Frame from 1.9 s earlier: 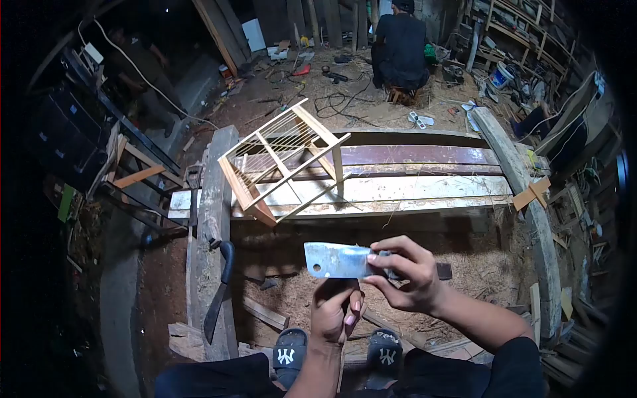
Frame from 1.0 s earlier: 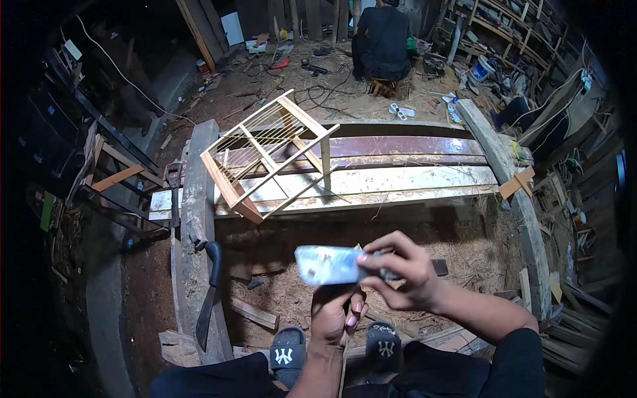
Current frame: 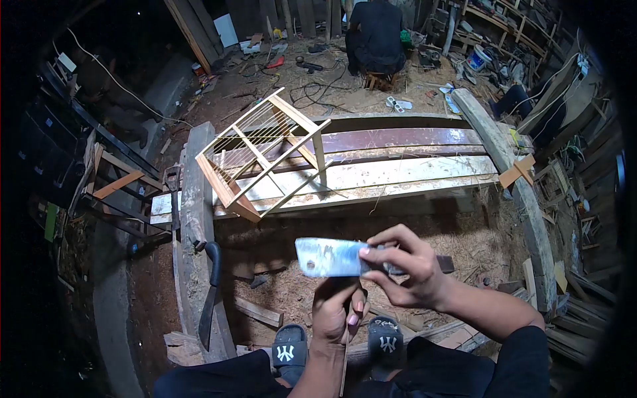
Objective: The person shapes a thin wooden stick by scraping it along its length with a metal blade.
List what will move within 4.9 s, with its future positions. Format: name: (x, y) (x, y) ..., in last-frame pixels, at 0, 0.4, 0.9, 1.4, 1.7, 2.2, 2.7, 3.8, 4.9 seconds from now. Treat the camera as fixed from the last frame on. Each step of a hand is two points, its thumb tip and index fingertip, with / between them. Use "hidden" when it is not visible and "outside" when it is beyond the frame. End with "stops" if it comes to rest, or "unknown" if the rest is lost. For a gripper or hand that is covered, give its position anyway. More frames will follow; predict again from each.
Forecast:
metal cleaver with hole in blade: (346, 259) (343, 271) (355, 252) (391, 228) (389, 231) (384, 232) (353, 261) stops
thin wooden stick: (349, 323) (348, 325) (347, 321) (350, 313) (351, 315) (352, 311) (345, 321) stops
left hand: (353, 278)/(359, 271) (349, 277)/(359, 274) (350, 274)/(360, 271) (358, 266)/(360, 242) (361, 267)/(362, 243) (359, 264)/(360, 242) (354, 273)/(358, 266) (353, 276)/(362, 254) (353, 279)/(358, 280)
right hand: (366, 276)/(365, 254) (363, 290)/(362, 269) (369, 273)/(371, 252) (402, 216)/(385, 230) (403, 215)/(380, 234) (402, 225)/(378, 256) (376, 280)/(364, 259) (380, 287)/(365, 262) (379, 282)/(365, 257)

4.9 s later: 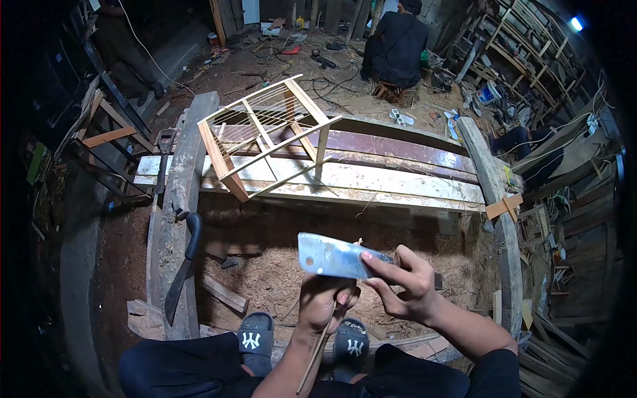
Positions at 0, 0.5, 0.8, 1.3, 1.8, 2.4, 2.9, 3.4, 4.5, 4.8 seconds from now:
metal cleaver with hole in blade: (349, 260) (401, 231) (398, 226) (349, 261) (354, 255) (382, 232) (352, 256) (365, 241) (352, 264) (357, 252)
thin wooden stick: (331, 316) (338, 314) (339, 312) (337, 314) (338, 316) (344, 308) (339, 310) stops
left hand: (346, 275)/(351, 277) (353, 264)/(363, 242) (355, 264)/(363, 242) (351, 270)/(355, 270) (353, 273)/(360, 268) (353, 261)/(359, 242) (348, 275)/(353, 249) (354, 276)/(361, 268) (346, 265)/(349, 264) (350, 271)/(359, 255)
right hand: (371, 281)/(365, 254) (408, 226)/(383, 229) (415, 230)/(389, 254) (372, 287)/(366, 257) (376, 278)/(372, 248) (391, 260)/(383, 235) (373, 287)/(373, 256) (379, 280)/(380, 248) (377, 287)/(375, 259) (379, 280)/(378, 251)

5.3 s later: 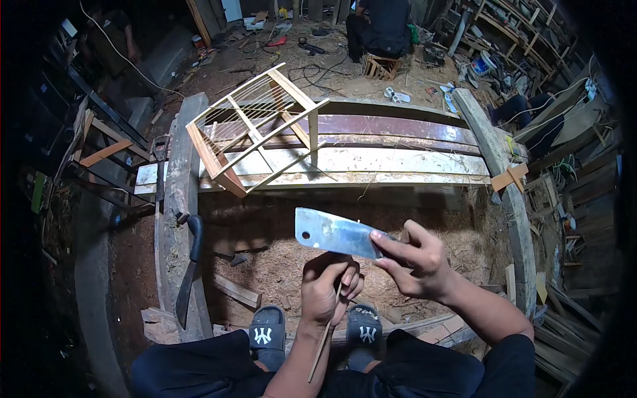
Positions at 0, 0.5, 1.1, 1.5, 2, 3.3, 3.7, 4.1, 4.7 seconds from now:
metal cleaver with hole in blade: (353, 237) (355, 236) (349, 250) (348, 255) (348, 253) (344, 257) (347, 243) (355, 229) (343, 255)
left hand: (343, 257)/(355, 234) (345, 260)/(351, 248) (337, 255)/(350, 237) (338, 256)/(348, 254) (337, 260)/(353, 242) (346, 260)/(353, 248) (347, 260)/(354, 237) (343, 256)/(356, 232) (341, 256)/(354, 252)
right hand: (380, 264)/(374, 235) (382, 263)/(376, 234) (380, 273)/(372, 243) (380, 273)/(372, 244) (378, 279)/(369, 250) (378, 275)/(369, 245) (377, 268)/(370, 237) (378, 257)/(374, 224) (377, 278)/(367, 247)

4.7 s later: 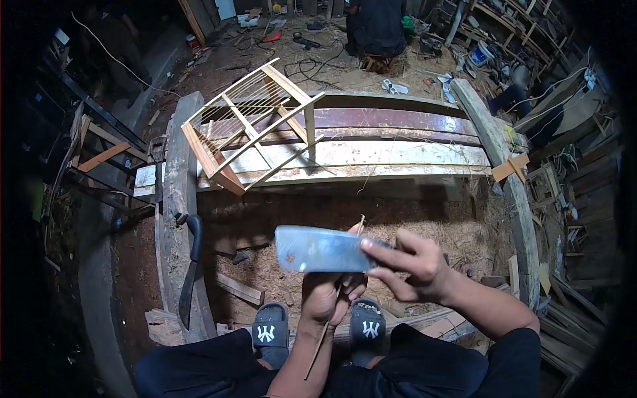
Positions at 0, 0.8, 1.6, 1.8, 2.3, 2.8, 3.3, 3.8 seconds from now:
metal cleaver with hole in blade: (341, 252) (353, 230) (343, 252) (343, 250) (343, 256) (348, 243) (352, 234) (349, 241)
left hand: (339, 253)/(353, 248) (338, 253)/(353, 231) (347, 261)/(352, 264) (346, 260)/(351, 262) (346, 262)/(353, 265) (346, 258)/(354, 258) (343, 260)/(357, 260) (346, 264)/(352, 260)
right hand: (377, 274)/(365, 243) (378, 261)/(370, 231) (379, 269)/(369, 239) (378, 270)/(367, 241) (379, 278)/(367, 249) (379, 269)/(371, 239) (382, 260)/(374, 229) (381, 263)/(372, 234)

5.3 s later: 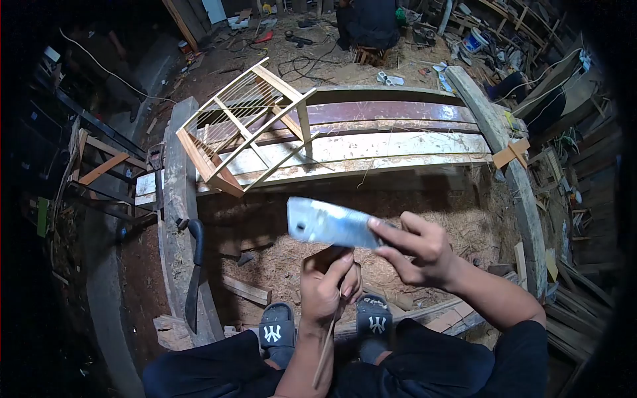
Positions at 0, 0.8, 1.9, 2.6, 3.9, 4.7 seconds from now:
metal cleaver with hole in blade: (349, 227) (341, 252) (344, 246) (346, 248) (354, 229) (407, 183)
thin wooden stick: (337, 302) (338, 301) (341, 302) (339, 304) (340, 306) (352, 294)
left hand: (343, 251)/(362, 239) (347, 256)/(366, 246) (351, 267)/(358, 284) (351, 258)/(362, 263) (350, 258)/(366, 244) (368, 252)/(373, 231)
right hand: (382, 253)/(373, 221) (377, 272)/(364, 242) (382, 265)/(369, 236) (385, 266)/(373, 238) (387, 257)/(377, 228) (393, 216)/(386, 220)

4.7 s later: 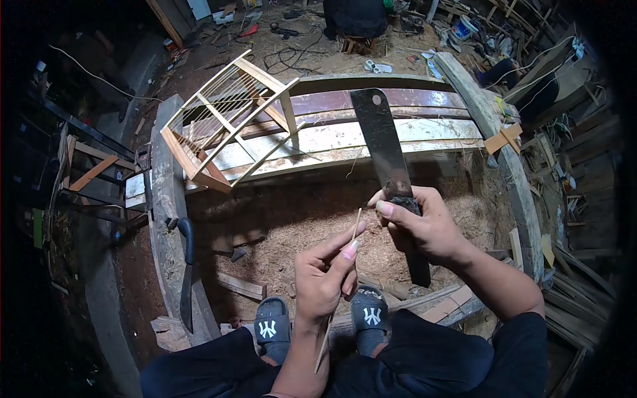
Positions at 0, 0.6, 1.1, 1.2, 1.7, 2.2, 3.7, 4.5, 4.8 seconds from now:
metal cleaver with hole in blade: (393, 171) (397, 168) (378, 154) (366, 153) (290, 184) (264, 249) (281, 235) (319, 186) (341, 198)
thin wooden stick: (339, 289) (347, 285) (312, 221) (291, 226) (262, 251) (273, 230) (289, 217) (277, 252) (280, 253)
left hand: (354, 245)/(359, 222) (366, 245)/(369, 225) (311, 232)/(311, 225) (290, 236)/(294, 229) (262, 259)/(272, 237) (265, 265)/(268, 235) (271, 257)/(286, 237) (275, 252)/(291, 224) (278, 249)/(294, 223)
right hand: (380, 206)/(373, 210) (376, 200)/(374, 209) (353, 177)/(356, 188) (340, 174)/(346, 187) (301, 220)/(286, 188) (293, 269)/(275, 243) (306, 261)/(295, 227) (333, 222)/(329, 194) (351, 219)/(331, 205)

